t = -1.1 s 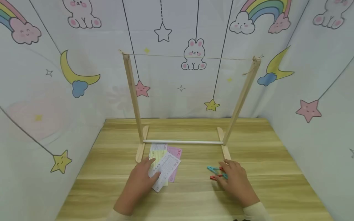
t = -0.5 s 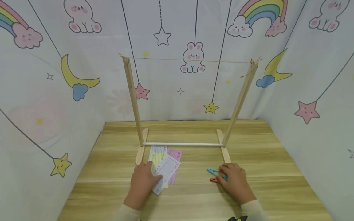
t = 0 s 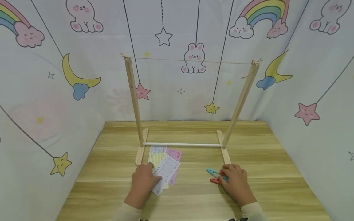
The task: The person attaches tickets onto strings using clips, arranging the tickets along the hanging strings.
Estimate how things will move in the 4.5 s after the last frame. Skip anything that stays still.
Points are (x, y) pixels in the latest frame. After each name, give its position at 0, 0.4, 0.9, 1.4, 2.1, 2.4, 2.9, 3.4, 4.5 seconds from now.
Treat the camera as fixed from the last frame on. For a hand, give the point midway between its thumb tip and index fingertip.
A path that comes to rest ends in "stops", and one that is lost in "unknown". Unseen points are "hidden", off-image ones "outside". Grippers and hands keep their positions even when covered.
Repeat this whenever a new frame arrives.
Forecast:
right hand: (215, 172) (217, 174) (226, 175) (230, 175) (228, 174) (227, 178) (229, 176) (225, 171) (223, 172)

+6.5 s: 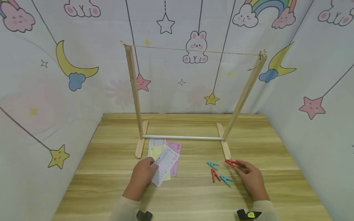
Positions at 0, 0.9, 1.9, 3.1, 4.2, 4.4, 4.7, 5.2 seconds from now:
white ticket: (164, 165) (146, 121) (140, 82) (146, 75) (144, 75) stops
red clip: (231, 163) (239, 117) (215, 47) (148, 37) (144, 43) stops
left hand: (154, 164) (138, 123) (134, 88) (141, 83) (140, 83) stops
right hand: (231, 162) (241, 116) (217, 43) (147, 29) (141, 35) (141, 36) stops

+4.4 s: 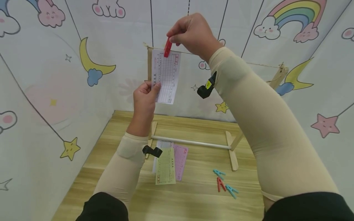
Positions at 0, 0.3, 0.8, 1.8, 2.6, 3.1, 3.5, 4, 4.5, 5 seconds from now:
left hand: (158, 84) (157, 83) (157, 82) (157, 83) (154, 92) (153, 103) (151, 111) (149, 118) (148, 124) (151, 132)
right hand: (166, 40) (166, 40) (164, 41) (166, 40) (177, 41) (193, 45) (211, 46) (246, 51) (286, 60) (287, 98)

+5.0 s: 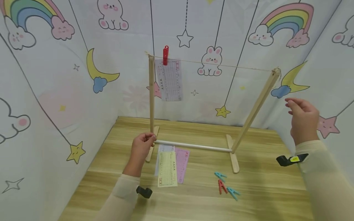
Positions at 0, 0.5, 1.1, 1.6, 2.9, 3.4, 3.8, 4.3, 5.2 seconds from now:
yellow ticket: (167, 169) (167, 169) (167, 169) (167, 169) (165, 167) (166, 167) (170, 162) (171, 154) (178, 127)
blue clip: (233, 193) (233, 193) (233, 193) (233, 193) (235, 191) (239, 189) (241, 186) (252, 178) (288, 134)
left hand: (153, 135) (160, 144) (160, 151) (160, 154) (159, 154) (161, 146) (162, 146) (163, 140) (168, 114)
right hand: (282, 99) (256, 142) (236, 173) (231, 190) (234, 190) (237, 187) (240, 183) (251, 175) (289, 134)

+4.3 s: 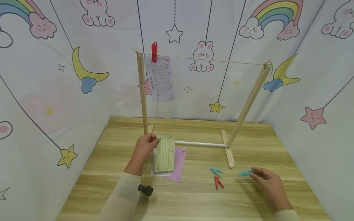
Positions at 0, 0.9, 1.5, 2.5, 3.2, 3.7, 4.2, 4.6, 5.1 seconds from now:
yellow ticket: (165, 153) (170, 126) (175, 106) (182, 86) (180, 84) (179, 84) (177, 83) (176, 84) (181, 81)
blue clip: (247, 173) (280, 128) (280, 85) (195, 48) (182, 51) (180, 56) stops
left hand: (157, 139) (161, 113) (163, 91) (169, 71) (168, 67) (168, 67) (167, 66) (167, 67) (163, 72)
right hand: (246, 169) (282, 128) (280, 85) (196, 44) (180, 45) (177, 50) (176, 53) (176, 52) (180, 55)

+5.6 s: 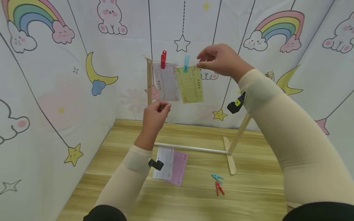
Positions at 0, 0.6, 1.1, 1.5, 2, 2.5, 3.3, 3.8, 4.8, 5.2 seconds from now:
white ticket: (164, 163) (164, 163) (164, 163) (164, 163) (164, 163) (164, 163) (166, 160) (167, 160) (167, 155) (167, 156)
left hand: (167, 106) (163, 148) (162, 157) (162, 159) (162, 161) (161, 160) (161, 158) (161, 159) (157, 154) (157, 155)
right hand: (194, 64) (209, 62) (246, 64) (268, 71) (263, 112) (238, 154) (219, 177) stops

